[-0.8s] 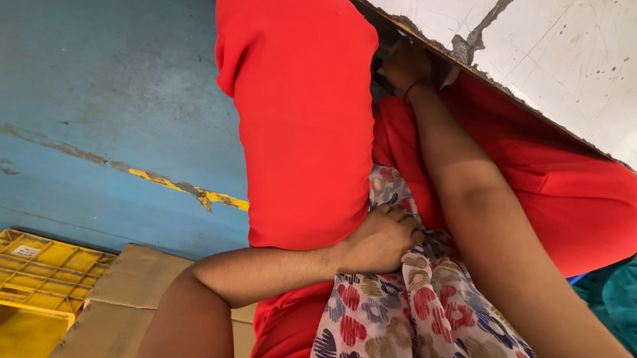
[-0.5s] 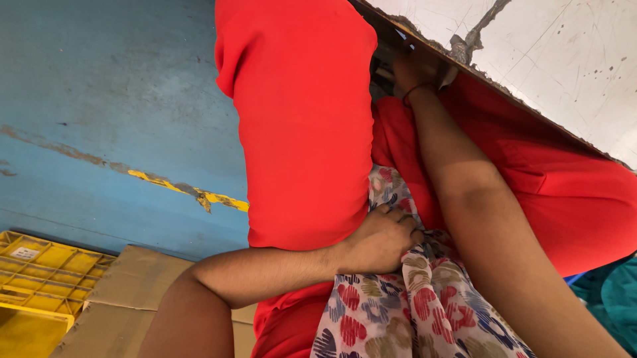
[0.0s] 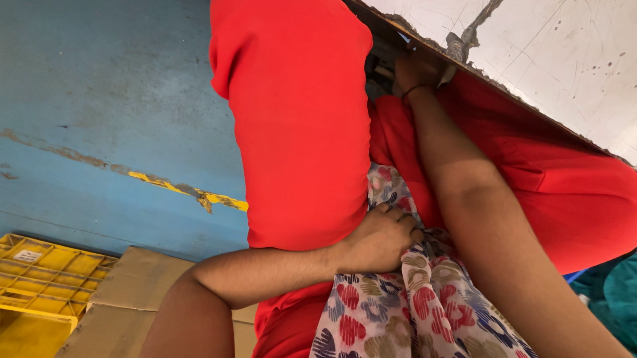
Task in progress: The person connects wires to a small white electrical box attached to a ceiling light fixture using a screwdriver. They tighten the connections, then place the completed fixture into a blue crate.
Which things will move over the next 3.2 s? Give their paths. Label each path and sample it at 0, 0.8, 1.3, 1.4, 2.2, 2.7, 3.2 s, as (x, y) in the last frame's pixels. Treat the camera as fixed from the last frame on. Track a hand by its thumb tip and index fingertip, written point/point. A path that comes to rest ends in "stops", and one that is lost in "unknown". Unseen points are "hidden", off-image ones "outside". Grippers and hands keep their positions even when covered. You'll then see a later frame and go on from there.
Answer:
small white box with label: hidden hidden hidden hidden (413, 22) (412, 28) (410, 35)
right hand: (397, 41)/(404, 33) (409, 23)/(412, 27) (405, 33)/(411, 37) (400, 36)/(409, 41) (396, 25)/(407, 37) (348, 50)/(363, 40) (357, 32)/(351, 7)

